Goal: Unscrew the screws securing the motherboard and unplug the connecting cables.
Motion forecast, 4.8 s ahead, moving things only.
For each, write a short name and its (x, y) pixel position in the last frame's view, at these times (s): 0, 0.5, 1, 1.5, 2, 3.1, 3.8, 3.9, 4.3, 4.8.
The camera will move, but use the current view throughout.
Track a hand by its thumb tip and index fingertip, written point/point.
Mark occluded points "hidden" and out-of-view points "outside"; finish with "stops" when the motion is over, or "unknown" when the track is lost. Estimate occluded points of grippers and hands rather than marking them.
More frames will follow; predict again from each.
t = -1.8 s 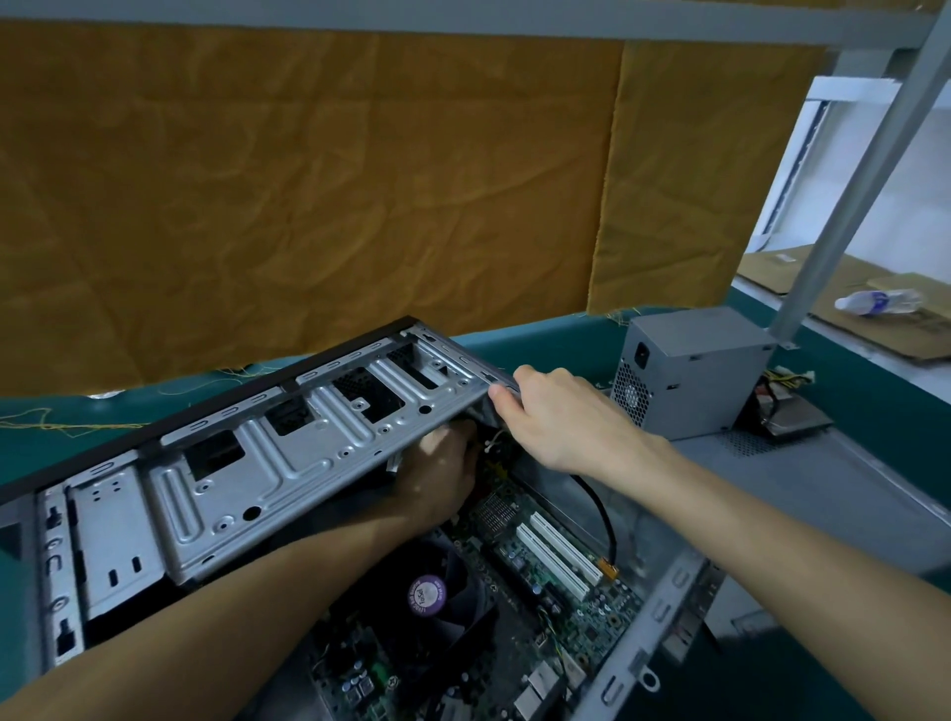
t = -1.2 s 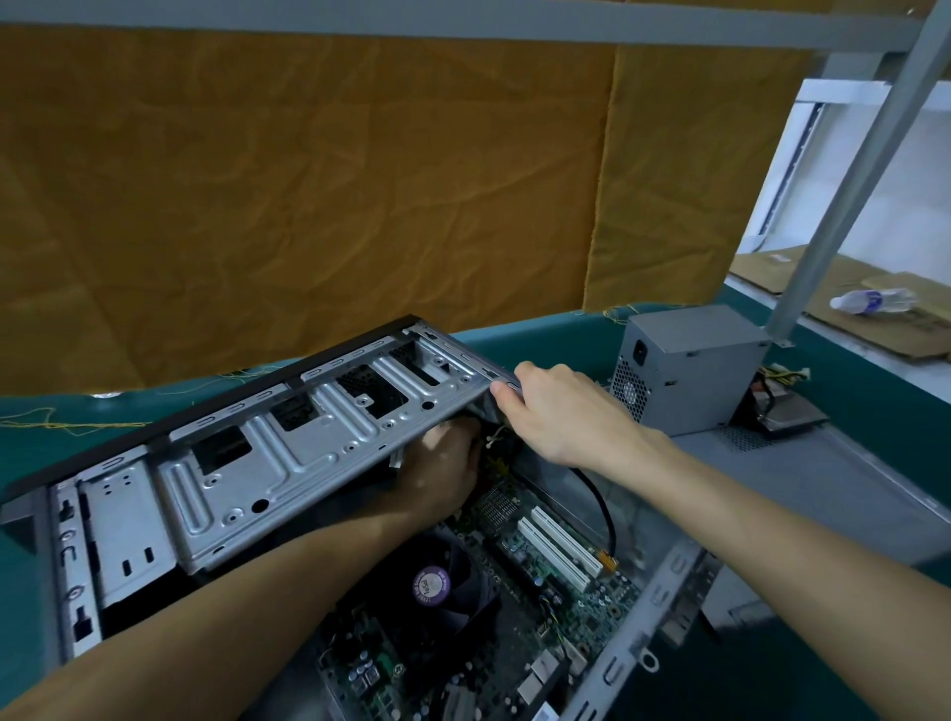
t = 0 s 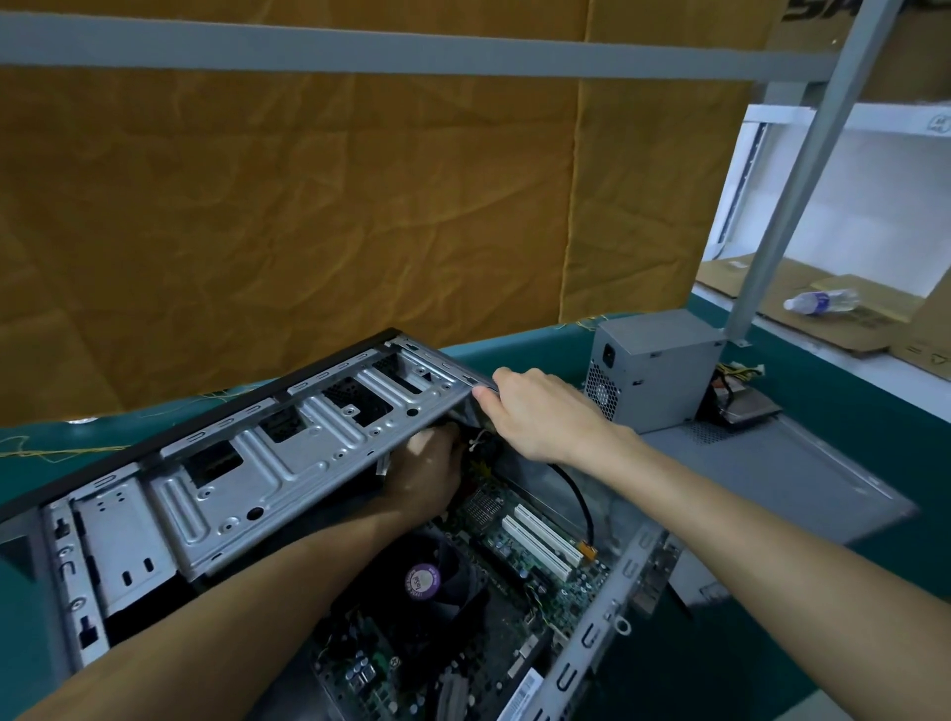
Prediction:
open metal computer case: (373, 541) (372, 541) (373, 540) (374, 541) (373, 540) (383, 577) stops
thin black cable: hidden hidden hidden hidden hidden (407, 504) (348, 570) (348, 567) (349, 581) (155, 586)
left hand: (452, 447)/(456, 451) (455, 445)/(458, 454) (457, 443)/(462, 449) (458, 445)/(461, 452) (472, 444)/(473, 448) (392, 504)/(401, 492) (284, 626)/(276, 630) (290, 637)/(284, 621) (352, 586)/(349, 604) (362, 334)/(381, 345)
right hand: (477, 381)/(507, 405) (478, 381)/(507, 403) (478, 381)/(509, 404) (477, 382)/(509, 404) (480, 382)/(512, 407) (493, 338)/(465, 344) (435, 493)/(431, 498) (428, 503)/(436, 504) (405, 512)/(422, 514) (334, 423)/(333, 432)

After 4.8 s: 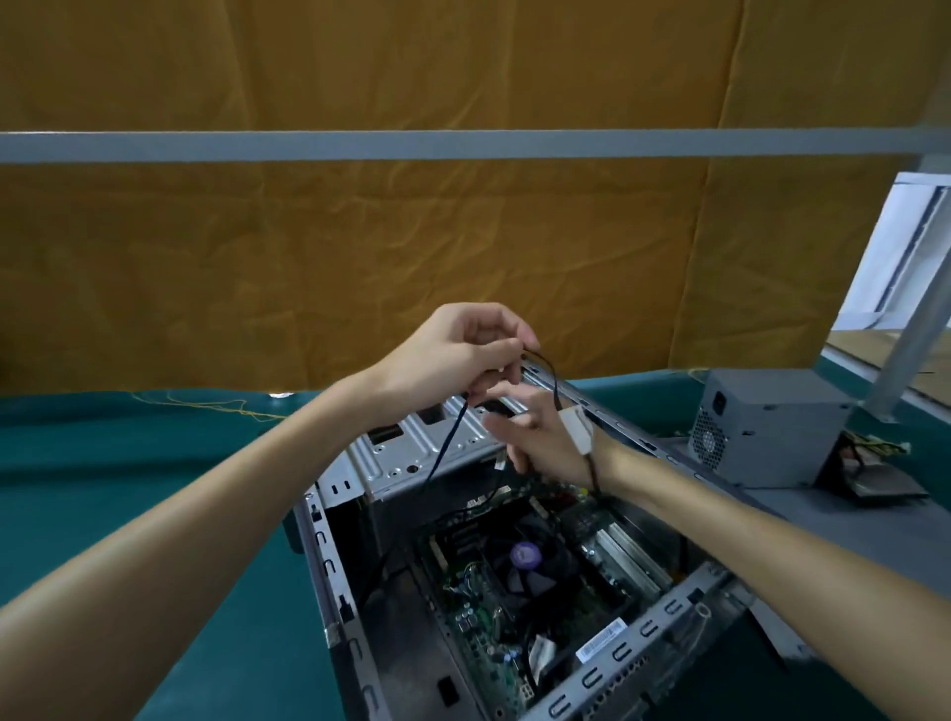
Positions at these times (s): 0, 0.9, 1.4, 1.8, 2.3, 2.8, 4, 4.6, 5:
open metal computer case: (495, 538) (479, 527) (481, 527) (465, 519) (463, 534) (463, 534) (466, 524) stops
thin black cable: (458, 421) (401, 482) (380, 476) stops
black cable with yellow plug: (581, 459) (581, 459) (581, 459) (581, 459) (581, 459) (525, 446) (530, 438) stops
left hand: (517, 343)/(528, 352) (466, 375)/(452, 375) (575, 489)/(556, 493) (542, 489)/(529, 491) (550, 503)/(522, 501) (542, 507)/(519, 507) (538, 460)/(534, 471) stops
right hand: (482, 407)/(478, 416) (573, 397)/(582, 404) (609, 424)/(631, 439) (571, 405)/(589, 412) (536, 428)/(538, 423) (560, 473)/(566, 479) (569, 386)/(594, 423) stops

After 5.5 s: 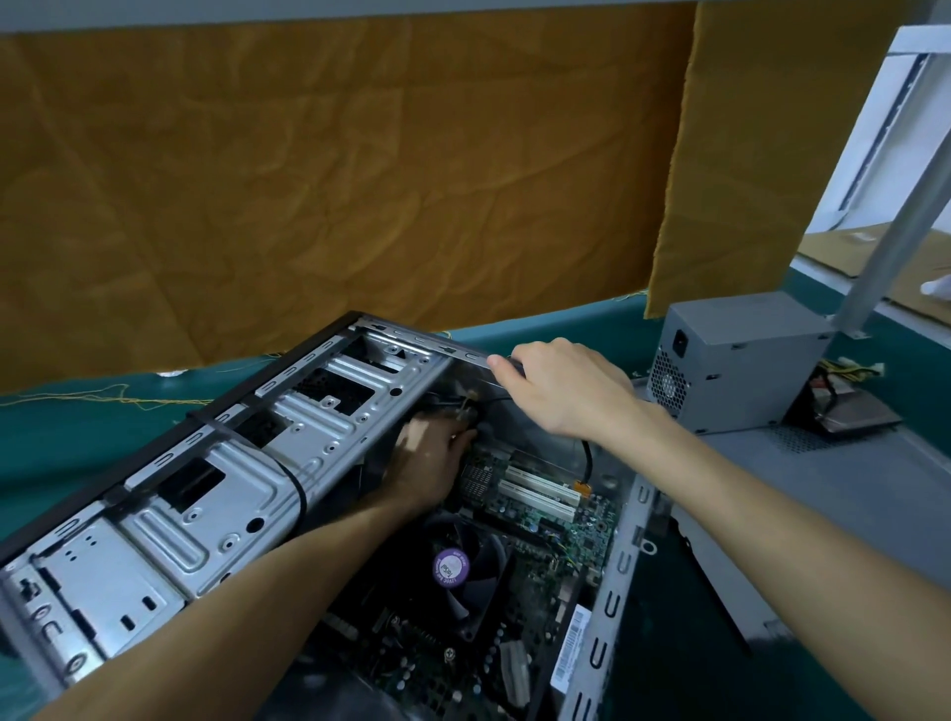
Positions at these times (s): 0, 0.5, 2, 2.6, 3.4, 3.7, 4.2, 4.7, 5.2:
left hand: (471, 424)/(476, 422) (472, 431)/(471, 440) (471, 431)/(474, 439) (473, 431)/(477, 441) (474, 429)/(479, 428) (468, 424)/(471, 424) (477, 429)/(474, 436) (487, 436)/(476, 445) (489, 437)/(475, 462)
right hand: (491, 349)/(534, 390) (491, 351)/(532, 390) (492, 355)/(534, 388) (493, 356)/(534, 390) (495, 354)/(536, 389) (493, 355)/(534, 388) (493, 354)/(534, 389) (495, 356)/(536, 388) (495, 388)/(493, 390)

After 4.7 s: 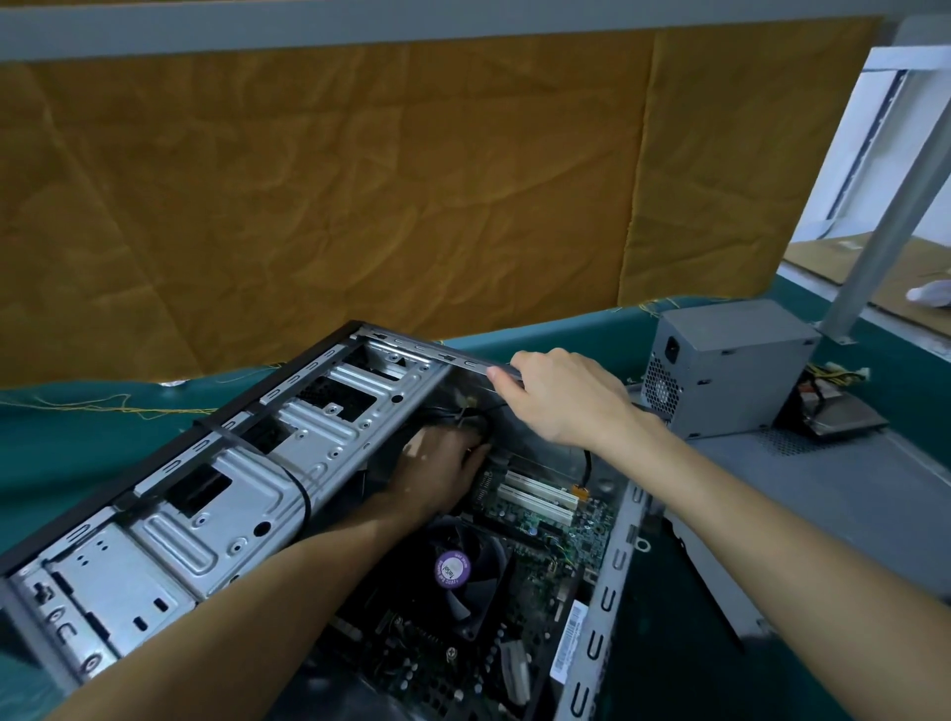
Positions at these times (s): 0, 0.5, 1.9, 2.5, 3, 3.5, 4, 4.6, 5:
open metal computer case: (377, 541) (371, 546) (368, 541) (390, 523) (378, 523) stops
green motherboard with cooling fan: (477, 583) (477, 583) (477, 583) (477, 583) (477, 583) (467, 566) (447, 560) (442, 582) (439, 595)
black cable with yellow plug: (470, 418) (476, 420) (464, 362) (423, 348) stops
black cable with orange plug: (585, 453) (585, 453) (585, 453) (585, 453) (487, 410) (485, 384) (488, 385) (482, 383) (470, 399)
left hand: (486, 442)/(475, 451) (488, 442)/(475, 467) (420, 408)/(448, 333) (382, 426)/(403, 339) (481, 486)/(486, 481) (455, 613)/(475, 520) (422, 593)/(438, 519) (409, 629)/(447, 529) (406, 644)/(464, 546)
right hand: (493, 364)/(533, 394) (494, 395)/(492, 396) (502, 386)/(493, 333) (466, 370)/(438, 326) (547, 416)/(550, 422) (530, 403)/(527, 422) (534, 408)/(531, 419) (528, 412)/(536, 400) (478, 456)/(485, 449)

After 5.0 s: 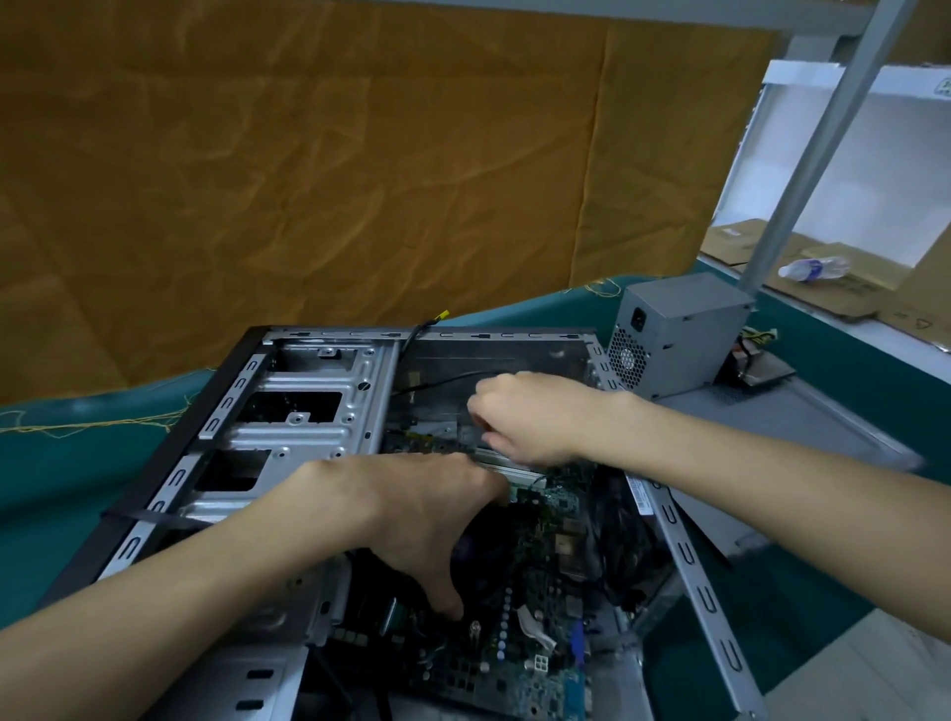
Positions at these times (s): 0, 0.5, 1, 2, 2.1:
black cable with orange plug: (475, 375) (489, 364) (482, 346) stops
left hand: (463, 616)/(495, 515) (516, 488)/(476, 503) (465, 483)/(473, 446) (514, 483)/(503, 452) (513, 483)/(502, 452)
right hand: (488, 430)/(491, 423) (538, 444)/(551, 449) (524, 422)/(528, 421) (522, 432)/(528, 428) (521, 435)/(531, 425)

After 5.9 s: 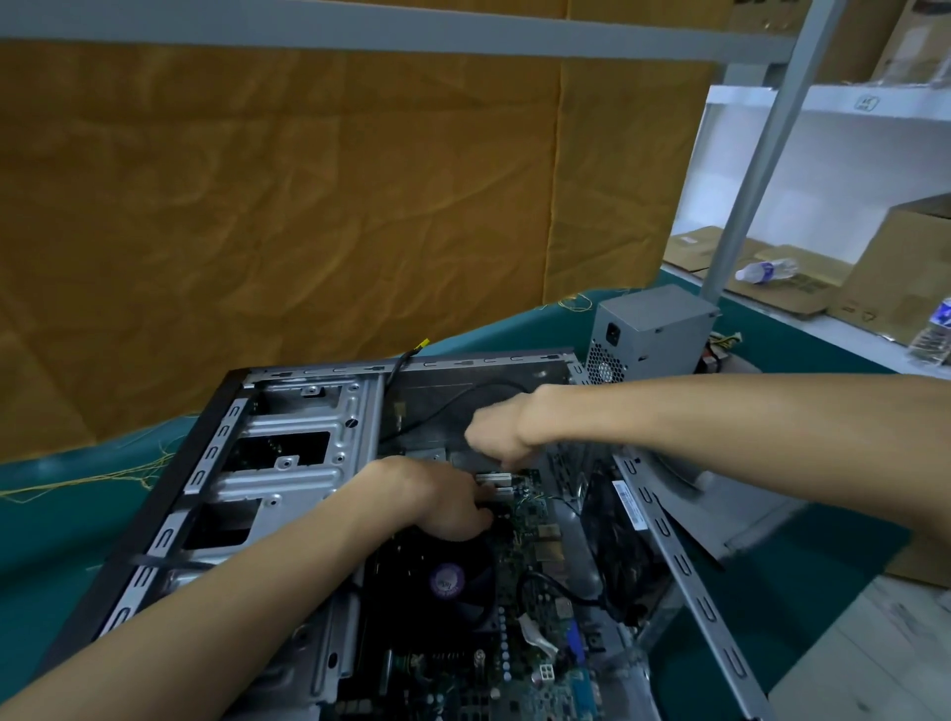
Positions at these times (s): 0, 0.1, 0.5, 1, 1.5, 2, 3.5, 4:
black cable with orange plug: hidden hidden (472, 390) (468, 387) (457, 377) (471, 389) (470, 296) (474, 359)
left hand: (494, 510)/(496, 484) (493, 509)/(497, 486) (492, 512)/(498, 491) (491, 510)/(495, 490) (489, 510)/(495, 491) (490, 515)/(494, 493) (438, 346)/(443, 338) (483, 441)/(489, 442)

